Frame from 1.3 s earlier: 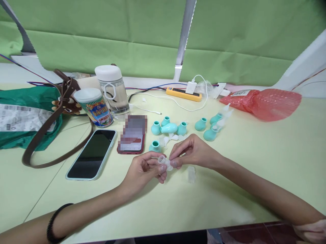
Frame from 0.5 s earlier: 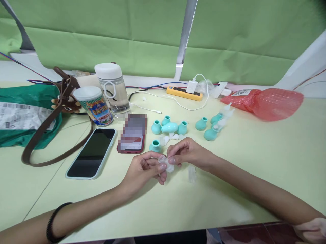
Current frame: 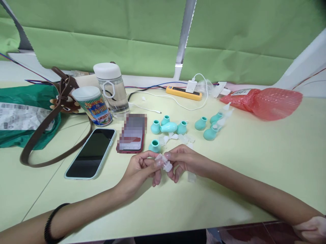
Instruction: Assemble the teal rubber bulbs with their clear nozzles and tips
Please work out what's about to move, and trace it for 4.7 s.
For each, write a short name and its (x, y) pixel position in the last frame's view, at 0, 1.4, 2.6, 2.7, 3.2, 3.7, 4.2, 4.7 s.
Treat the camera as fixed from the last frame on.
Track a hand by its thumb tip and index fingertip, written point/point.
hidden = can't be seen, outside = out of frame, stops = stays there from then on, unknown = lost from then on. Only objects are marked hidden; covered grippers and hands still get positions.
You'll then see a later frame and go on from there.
teal rubber bulb: (181, 127) (182, 129) (181, 159) (181, 159) (179, 162) (179, 166) (159, 170) (152, 181)
clear plastic nozzle: (164, 163) (164, 165) (161, 162) (161, 163) (162, 165) (160, 170) (153, 151) (160, 159)
small white valve plug: (165, 159) (163, 160) (159, 158) (159, 158) (162, 163) (163, 168) (158, 152) (161, 162)
translucent white pointed tip: hidden hidden (192, 141) (192, 141) (192, 141) (192, 141) (192, 146) (192, 148)
left hand: (163, 160)/(163, 162) (168, 165)/(159, 164) (164, 167)/(162, 161) (164, 167)/(162, 162) (164, 172)/(165, 162) (165, 175)/(166, 164) (156, 154)/(162, 151) (162, 165)/(160, 164)
right hand: (165, 155)/(165, 171) (178, 134)/(178, 132) (179, 161)/(173, 157) (179, 163)/(173, 160) (177, 169)/(173, 164) (172, 181)/(169, 169) (180, 145)/(178, 133) (196, 152)/(186, 153)

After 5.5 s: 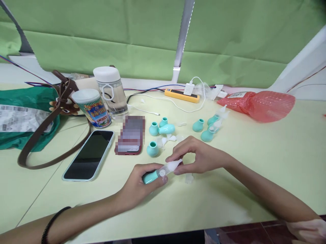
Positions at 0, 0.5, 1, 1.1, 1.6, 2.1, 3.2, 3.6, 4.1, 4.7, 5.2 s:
teal rubber bulb: (150, 178) (153, 181) (154, 183) (153, 183) (152, 185) (151, 186) (189, 128) stops
clear plastic nozzle: (162, 171) (164, 175) (165, 178) (164, 178) (163, 178) (162, 180) (185, 135) (192, 121) stops
small white valve plug: (162, 173) (165, 178) (165, 180) (165, 180) (164, 182) (163, 183) hidden hidden hidden hidden hidden
translucent white pointed tip: (173, 165) (174, 170) (175, 174) (174, 174) (173, 173) (173, 175) (191, 128) (195, 116) stops
clear plastic nozzle: (189, 178) (189, 178) (189, 178) (189, 178) (189, 178) (189, 178) (189, 178) (189, 178) (189, 178) (189, 178) (182, 183)
small white valve plug: hidden hidden hidden hidden hidden hidden hidden hidden (161, 142) (182, 160) (173, 160)
left hand: (168, 178)/(172, 175) (168, 182)/(172, 183) (168, 184)/(171, 185) (168, 184)/(171, 185) (167, 186)/(168, 186) (166, 189)/(170, 181) (161, 181)/(171, 179) (161, 182)/(171, 182) (174, 226)/(194, 206) (175, 223)/(190, 196) (169, 199)/(178, 187)
right hand: (177, 175)/(167, 166) (178, 179)/(170, 177) (178, 180)/(180, 182) (177, 181)/(174, 182) (175, 184)/(164, 179) (174, 185)/(163, 179) (182, 130)/(179, 125) (165, 149)/(158, 144) (166, 150)/(163, 149) (188, 163)/(183, 169) (189, 178)/(193, 184)

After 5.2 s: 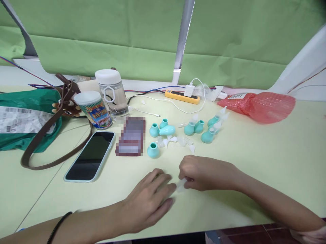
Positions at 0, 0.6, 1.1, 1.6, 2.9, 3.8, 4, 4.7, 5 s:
teal rubber bulb: (153, 150) (153, 150) (153, 150) (153, 150) (153, 150) (153, 149) (154, 151) (173, 159) (176, 163)
clear plastic nozzle: (182, 184) (157, 172) (160, 168) (157, 170) (157, 171) (156, 174) (158, 176) (155, 166) (155, 165)
small white valve plug: (173, 161) (161, 161) (160, 165) (158, 165) (159, 170) (161, 174) (163, 176) (155, 165) (155, 163)
left hand: (169, 200)/(178, 188) (161, 170)/(159, 166) (164, 173)/(161, 165) (163, 174)/(159, 167) (162, 177)/(159, 170) (159, 177)/(162, 173) (161, 181)/(163, 174) (157, 172)/(157, 163) (159, 171)/(158, 164)
right hand: (189, 180)/(193, 185) (162, 164)/(156, 160) (162, 164)/(159, 159) (162, 170)/(154, 166) (160, 169)/(161, 176) (157, 159)/(154, 142) (157, 157)/(157, 147) (175, 168)/(168, 158) (173, 172)/(168, 161)

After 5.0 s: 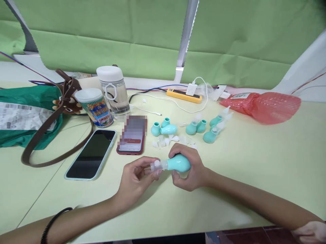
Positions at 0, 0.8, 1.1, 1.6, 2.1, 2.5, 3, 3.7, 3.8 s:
teal rubber bulb: (179, 163) (175, 166) (175, 169) (163, 183) (150, 185) (148, 178) stops
clear plastic nozzle: (159, 166) (160, 170) (162, 176) (151, 168) (151, 163) (156, 168) (160, 164) (159, 172) (160, 172)
small white valve plug: (157, 163) (160, 168) (163, 175) (155, 168) (154, 163) (160, 171) stops
translucent white pointed tip: hidden (167, 141) (167, 141) hidden hidden hidden (170, 145) (168, 165) (168, 166)
left hand: (162, 172)/(160, 164) (162, 177)/(167, 166) (162, 180)/(171, 171) (155, 171)/(159, 171) (160, 166)/(158, 168) (164, 174)/(159, 167) (159, 169)/(164, 166) (165, 176)/(167, 174) (166, 177)/(167, 176)
right hand: (176, 172)/(171, 161) (169, 174)/(165, 170) (169, 183)/(167, 176) (169, 169)/(164, 150) (173, 143)/(164, 141) (171, 147)/(173, 151) (171, 148)/(170, 148) (171, 172)/(165, 162) (172, 173)/(165, 164)

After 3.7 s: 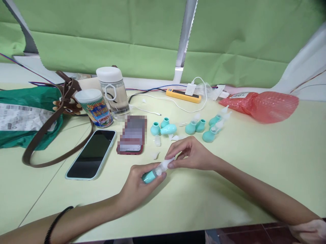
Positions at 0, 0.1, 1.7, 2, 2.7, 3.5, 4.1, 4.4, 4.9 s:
teal rubber bulb: (149, 177) (149, 177) (159, 172) (187, 156) (226, 132) stops
clear plastic nozzle: (159, 170) (159, 170) (169, 165) (196, 149) (233, 126) stops
translucent white pointed tip: (167, 163) (167, 164) (178, 157) (207, 140) (240, 121) stops
teal rubber bulb: (169, 129) (169, 129) (169, 129) (169, 129) (169, 129) (173, 130) (151, 164) (155, 154) (156, 149)
clear plastic nozzle: (184, 140) (184, 140) (184, 140) (184, 140) (184, 140) (184, 140) (184, 140) (186, 140) (163, 161)
translucent white pointed tip: (155, 156) (155, 156) (155, 156) (157, 158) (160, 160) (162, 163) stops
left hand: (165, 175)/(167, 173) (165, 175)/(167, 174) (165, 178)/(166, 160) (157, 160)/(161, 153) (156, 164)/(164, 159) (161, 165)/(164, 153) (155, 163)/(158, 158) (155, 159)/(158, 145) (159, 172)/(155, 162)
right hand: (170, 170)/(164, 161) (171, 172)/(165, 163) (181, 162)/(176, 159) unknown

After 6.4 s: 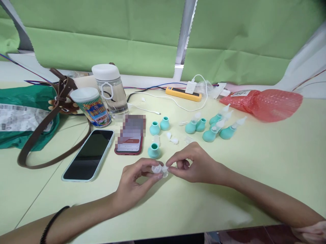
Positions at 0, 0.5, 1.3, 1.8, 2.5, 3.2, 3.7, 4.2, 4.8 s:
teal rubber bulb: (154, 150) (154, 150) (154, 150) (154, 150) (144, 178) (148, 176) (148, 178) (137, 164) (144, 169)
clear plastic nozzle: (159, 170) (158, 169) (159, 175) (169, 150) (168, 171) (167, 170) (168, 172) (156, 157) (161, 166)
small white valve plug: (165, 168) (162, 167) hidden hidden (165, 165) hidden hidden (156, 162) (162, 170)
translucent white pointed tip: (160, 165) (160, 165) (160, 165) (160, 165) hidden hidden hidden (159, 167) (172, 162)
left hand: (159, 176)/(159, 165) (157, 175)/(157, 166) (159, 183)/(163, 172) (155, 155)/(157, 138) (162, 184)/(162, 166) (164, 181)/(163, 167) (165, 181)/(166, 164) (152, 162)/(153, 154) (158, 170)/(159, 163)
right hand: (171, 167)/(168, 170) (166, 170)/(161, 170) (163, 185)/(162, 176) (172, 157)/(168, 147) (172, 180)/(168, 168) (169, 179)/(164, 177) (166, 178)/(159, 168) (164, 173)/(159, 164) (175, 170)/(167, 163)

